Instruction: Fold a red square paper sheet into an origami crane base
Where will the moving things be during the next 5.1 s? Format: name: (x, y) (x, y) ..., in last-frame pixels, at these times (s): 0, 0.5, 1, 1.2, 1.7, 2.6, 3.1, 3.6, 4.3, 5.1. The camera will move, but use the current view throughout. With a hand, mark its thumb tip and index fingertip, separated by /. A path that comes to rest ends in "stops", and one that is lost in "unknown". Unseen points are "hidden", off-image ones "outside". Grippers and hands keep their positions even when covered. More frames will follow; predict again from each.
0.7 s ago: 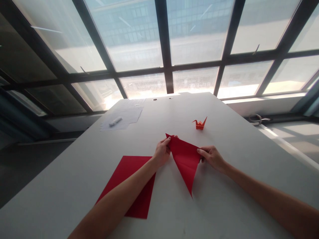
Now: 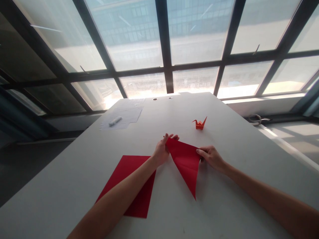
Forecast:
red paper sheet with diagonal creases: (186, 160) (187, 156) (188, 153) (188, 152) (190, 147) (195, 138) (197, 139) (195, 142) (192, 160) (193, 161)
left hand: (169, 135)/(174, 135) (175, 139)/(179, 142) (185, 150)/(189, 147) (186, 149)/(190, 147) (189, 151)/(193, 152) (193, 160)/(195, 164) (194, 164)/(194, 167) (184, 148)/(181, 161) (191, 162)/(192, 146) unknown
right hand: (196, 150)/(197, 158) (197, 147)/(197, 154) (198, 145)/(196, 150) (199, 145)/(196, 150) (202, 142)/(198, 145) (209, 137)/(206, 138) (210, 136)/(207, 137) (207, 138)/(205, 141) (198, 149)/(202, 156) (207, 155)/(204, 158)

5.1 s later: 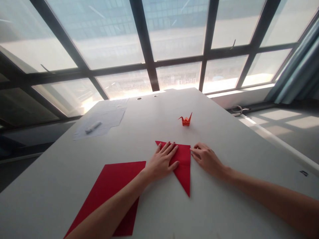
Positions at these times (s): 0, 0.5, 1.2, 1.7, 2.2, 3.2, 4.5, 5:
red paper sheet with diagonal creases: (181, 160) (181, 160) (182, 160) (186, 162) (186, 164) (185, 161) (186, 161) (190, 159)
right hand: (194, 153)/(192, 156) (192, 154)/(189, 153) (190, 157)/(188, 152) (192, 153)/(188, 154) (191, 152)/(187, 154) (185, 197)/(179, 168) (192, 196)/(186, 170) (198, 189)/(192, 167)

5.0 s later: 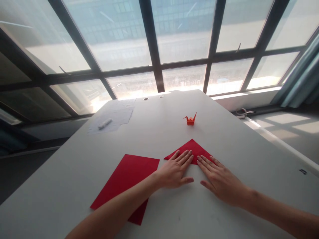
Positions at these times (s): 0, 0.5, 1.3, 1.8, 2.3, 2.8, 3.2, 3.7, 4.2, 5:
red paper sheet with diagonal creases: (193, 153) (216, 152) (193, 148) (194, 150) (197, 150) (200, 154) (191, 163) (185, 159) (184, 157) (189, 150)
left hand: (194, 181)/(195, 156) (189, 168)/(191, 149) (196, 175)/(198, 155) (194, 173)/(198, 156) (190, 175)/(188, 154) (184, 157)/(187, 148) (188, 163)/(187, 148) (183, 156)/(186, 147) (180, 147)/(169, 133) (168, 136)/(176, 138)
right hand: (201, 180)/(195, 161) (233, 174)/(223, 160) (196, 170)/(193, 156) (228, 167)/(220, 158) (208, 171)/(200, 158) (200, 178)/(196, 164) (200, 154)/(199, 147) (194, 153)/(193, 142) (188, 147)/(188, 147) (201, 134)/(197, 135)

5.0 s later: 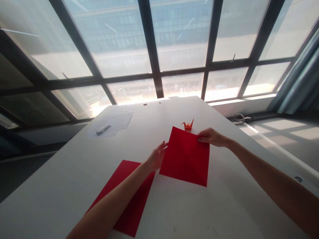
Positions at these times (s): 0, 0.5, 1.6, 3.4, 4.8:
red paper sheet with diagonal creases: (186, 156) (176, 158) (177, 152) (178, 159) (185, 175)
right hand: (197, 140)/(194, 141) (181, 138)/(176, 138) (186, 148)/(186, 148) (191, 144)/(190, 144) (193, 148)/(192, 152)

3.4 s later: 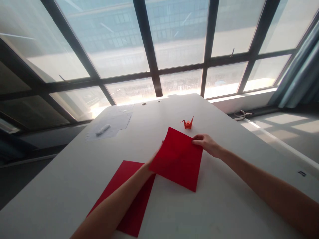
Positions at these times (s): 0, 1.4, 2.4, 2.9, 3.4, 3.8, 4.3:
red paper sheet with diagonal creases: (179, 158) (186, 174) (174, 149) stops
left hand: (165, 143)/(175, 148) (178, 157)/(187, 161) (175, 147)/(173, 142) stops
right hand: (191, 142)/(191, 142) (194, 146)/(193, 150) (187, 146)/(186, 148) stops

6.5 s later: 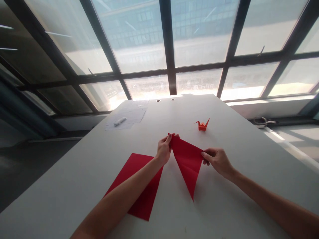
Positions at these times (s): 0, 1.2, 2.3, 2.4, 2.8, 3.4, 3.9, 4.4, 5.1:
red paper sheet with diagonal creases: (189, 162) (190, 158) (194, 145) (195, 143) (199, 139) (201, 135) (193, 158) stops
left hand: (172, 134)/(175, 134) (176, 137)/(180, 139) (193, 155)/(196, 158) (193, 156)/(197, 160) (196, 163)/(196, 168) (195, 158)/(195, 169) (195, 162)/(197, 147) (197, 168)/(196, 149) (191, 167)/(201, 159)
right hand: (201, 153)/(200, 156) (202, 150)/(202, 154) (208, 142)/(207, 145) (209, 142)/(208, 144) (213, 138)/(213, 140) (216, 136)/(215, 138) (204, 149)/(204, 152) (208, 148)/(211, 151) (199, 196)/(194, 193)

